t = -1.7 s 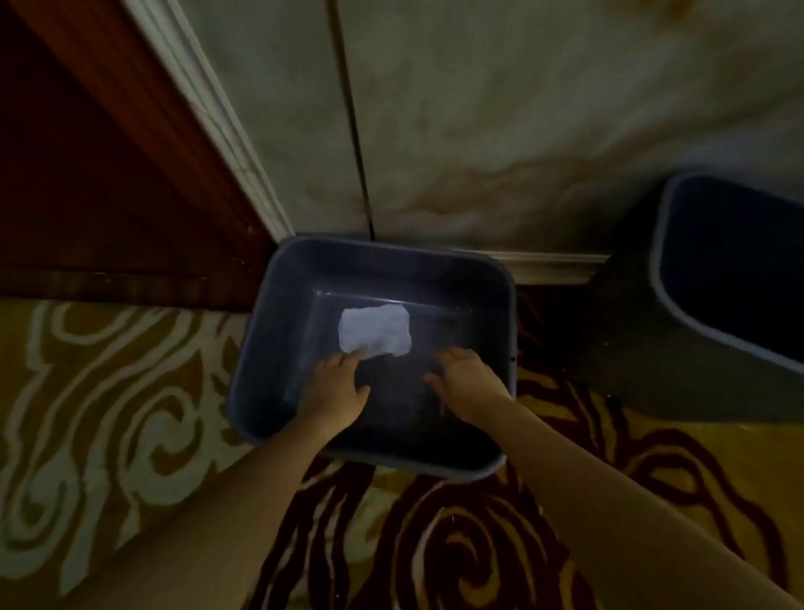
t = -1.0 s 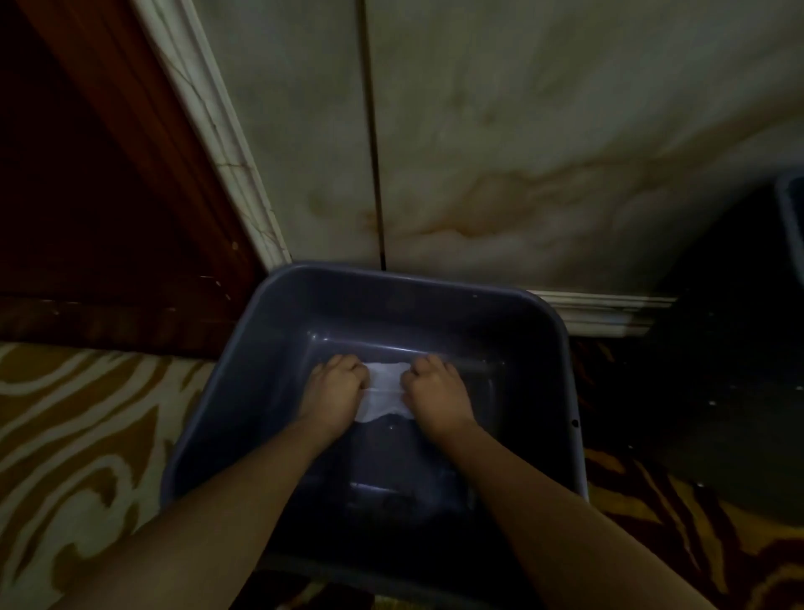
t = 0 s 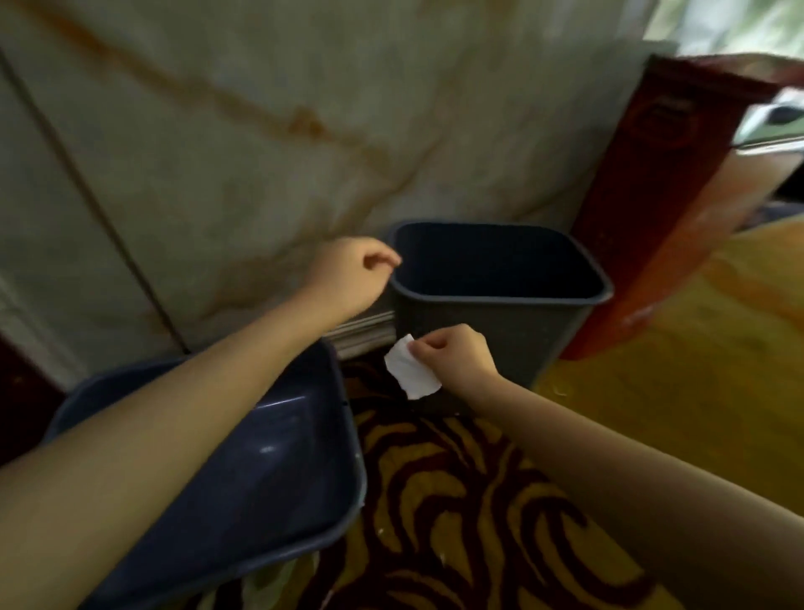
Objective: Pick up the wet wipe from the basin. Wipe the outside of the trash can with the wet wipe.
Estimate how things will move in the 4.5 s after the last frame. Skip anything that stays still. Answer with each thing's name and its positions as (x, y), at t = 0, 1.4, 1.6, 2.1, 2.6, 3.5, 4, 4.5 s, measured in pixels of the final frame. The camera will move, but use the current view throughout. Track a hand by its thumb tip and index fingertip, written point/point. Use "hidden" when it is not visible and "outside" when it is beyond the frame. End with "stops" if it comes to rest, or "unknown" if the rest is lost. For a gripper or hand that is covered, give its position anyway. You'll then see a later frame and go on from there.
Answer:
white wet wipe: (410, 367) (506, 253) (512, 277) (527, 306) (502, 319) (559, 325) (642, 300) (683, 295)
gray plastic trash can: (492, 314) (432, 367) (425, 373) (422, 373) (421, 369) (476, 365) (536, 368) (544, 363)
left hand: (382, 261)/(398, 256) (486, 272)/(496, 287) (484, 272)/(490, 289) (477, 273)/(484, 288) (475, 275)/(487, 295) (522, 266)/(491, 279) (606, 268)/(627, 268) (655, 263)/(675, 271)
right hand: (411, 341)/(411, 360) (497, 279)/(503, 249) (500, 306)/(508, 276) (520, 322)/(519, 300) (493, 347)/(495, 314) (572, 356)/(539, 316) (650, 316)/(624, 291) (636, 311)/(667, 274)

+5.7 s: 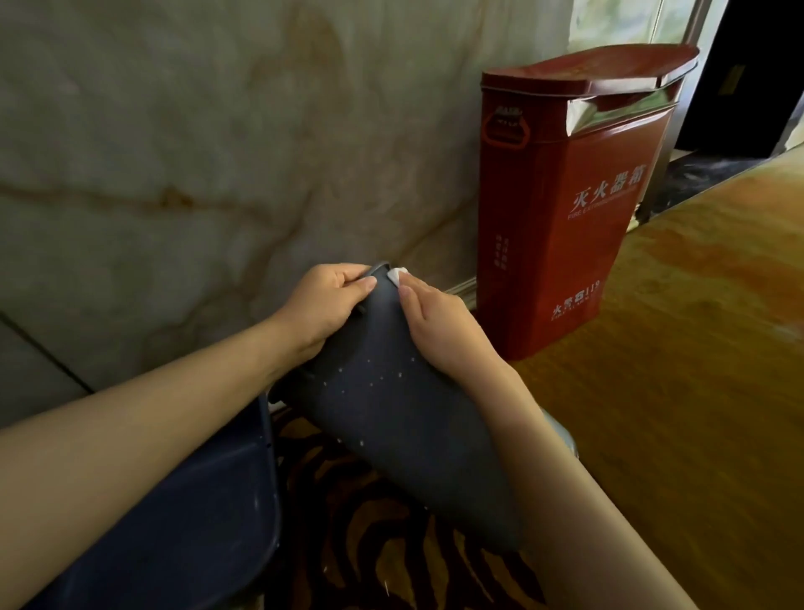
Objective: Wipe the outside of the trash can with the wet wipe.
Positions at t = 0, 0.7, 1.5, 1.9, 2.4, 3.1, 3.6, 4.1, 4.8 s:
white wet wipe: (397, 275) (471, 360) (488, 419) (465, 370) (415, 297) (522, 350) (393, 307) (471, 331) (391, 297)
gray plastic trash can: (408, 402) (402, 373) (397, 378) (399, 373) (419, 375) (408, 351) (406, 349) (397, 352) (394, 345)
left hand: (374, 277)/(395, 271) (368, 296)/(378, 270) (374, 317)/(386, 326) (388, 295)/(399, 309) (400, 241)/(407, 272) (386, 261)/(394, 267) (378, 259)/(391, 267) (360, 243)/(376, 268) (378, 282)/(388, 266)
right hand: (402, 284)/(393, 266) (474, 359)/(470, 360) (485, 425)/(493, 418) (450, 386)/(467, 361) (390, 338)/(402, 295) (507, 356)/(513, 339) (390, 343)/(384, 307) (465, 349)/(471, 324) (363, 339)/(374, 297)

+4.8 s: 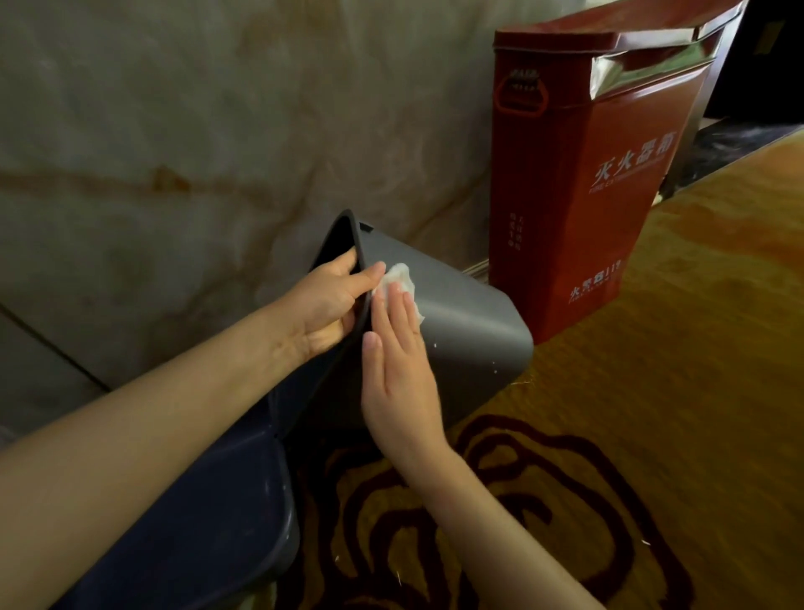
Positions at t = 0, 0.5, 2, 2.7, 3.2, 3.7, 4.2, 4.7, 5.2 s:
white wet wipe: (397, 282) (515, 323) (410, 277) (484, 319) (427, 305) (478, 351) (512, 366) (415, 286) (514, 374)
gray plastic trash can: (402, 333) (406, 328) (396, 368) (402, 375) (402, 378) (406, 366) (419, 345) (413, 344) (420, 342)
left hand: (383, 266)/(394, 249) (398, 248)/(397, 236) (358, 247)/(372, 258) (356, 246)/(361, 270) (369, 245)/(373, 250) (384, 235)/(391, 238) (406, 307)/(421, 297) (395, 301)/(418, 298) (392, 293)/(407, 280)
right hand: (367, 328)/(379, 282) (503, 335)/(515, 315) (385, 326)/(390, 284) (457, 348)/(471, 313) (398, 338)/(408, 298) (454, 375)/(464, 341) (497, 364)/(501, 350) (408, 322)/(397, 290) (497, 388)/(504, 364)

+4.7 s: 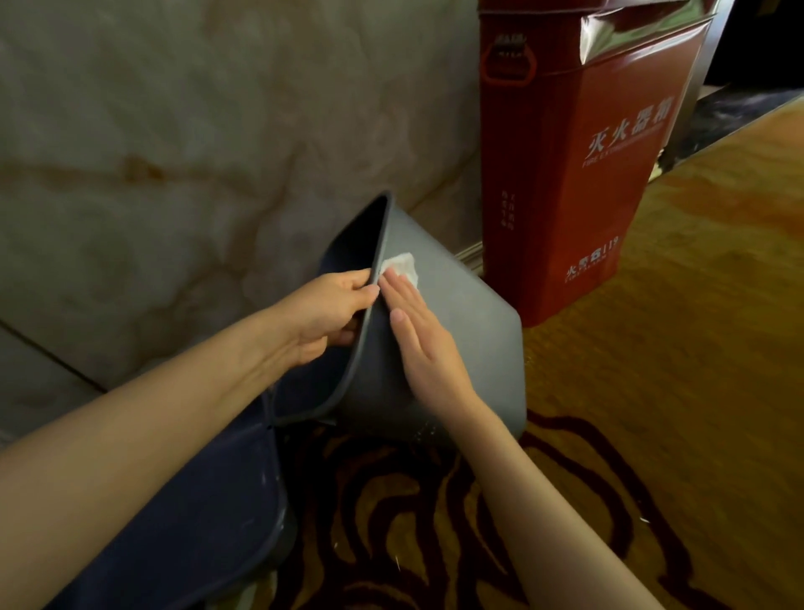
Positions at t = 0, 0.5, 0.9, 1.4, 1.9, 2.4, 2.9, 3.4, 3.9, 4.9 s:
white wet wipe: (400, 269) (508, 357) (417, 289) (512, 360) (516, 357) (525, 379) (469, 356) (540, 321) (465, 343) (426, 293)
gray plastic trash can: (400, 330) (409, 328) (419, 330) (421, 325) (414, 327) (413, 331) (411, 331) (413, 340) (400, 338) (416, 335)
left hand: (380, 286)/(403, 282) (377, 278)/(393, 264) (389, 273)/(401, 259) (402, 269)/(416, 263) (375, 267)/(386, 258) (362, 265)/(377, 258) (350, 283)/(362, 263) (342, 296)/(346, 271) (368, 276)/(375, 273) (392, 305)/(420, 289)
right hand: (393, 308)/(382, 274) (490, 371)/(498, 347) (397, 324)/(401, 284) (490, 364)/(503, 343) (498, 367)/(506, 346) (514, 390)/(525, 368) (446, 380)/(456, 345) (527, 327)/(533, 309) (454, 355)/(454, 330) (398, 334)/(408, 286)

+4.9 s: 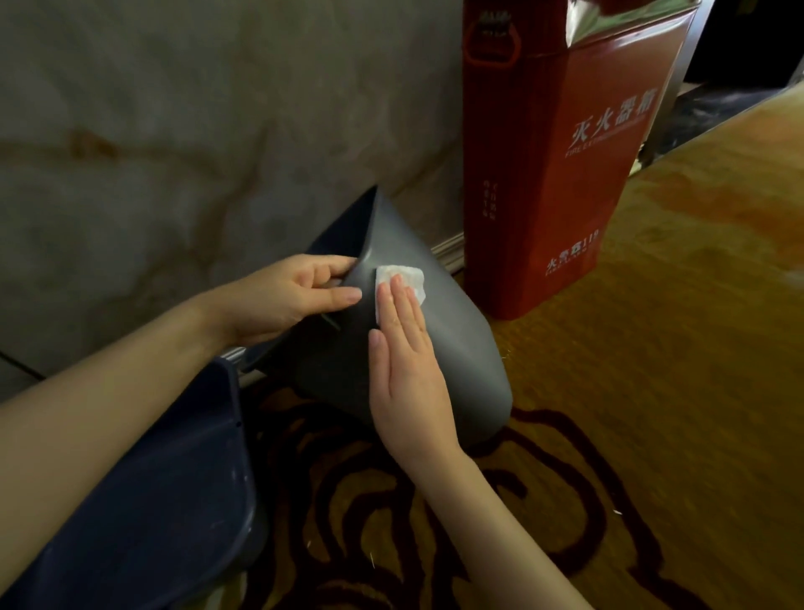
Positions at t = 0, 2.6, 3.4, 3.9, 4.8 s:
white wet wipe: (401, 284) (430, 332) (531, 335) (423, 318) (480, 365)
gray plastic trash can: (389, 330) (391, 341) (401, 323) (398, 309) (382, 310)
left hand: (364, 297)/(394, 280) (318, 220)/(322, 223) (322, 320)/(354, 291) (332, 256)/(353, 253) (338, 276)/(336, 234)
right hand: (370, 328)/(382, 277) (407, 368)/(411, 319) (538, 338)/(539, 322) (423, 332)/(422, 313) (488, 353)/(486, 352)

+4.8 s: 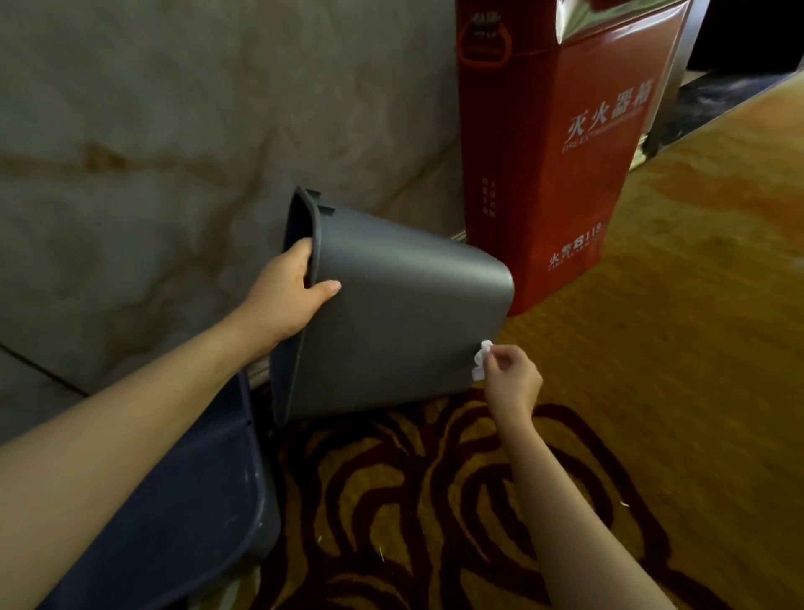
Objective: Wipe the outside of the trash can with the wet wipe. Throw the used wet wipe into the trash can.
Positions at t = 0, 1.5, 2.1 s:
white wet wipe: (482, 360) (463, 351) (405, 277)
gray plastic trash can: (383, 308) (382, 311) (328, 342)
left hand: (339, 276)/(337, 235) (362, 308)/(351, 280) (342, 366)/(341, 358)
right hand: (490, 348)/(488, 347) (469, 340)/(470, 338) (415, 277)/(413, 264)

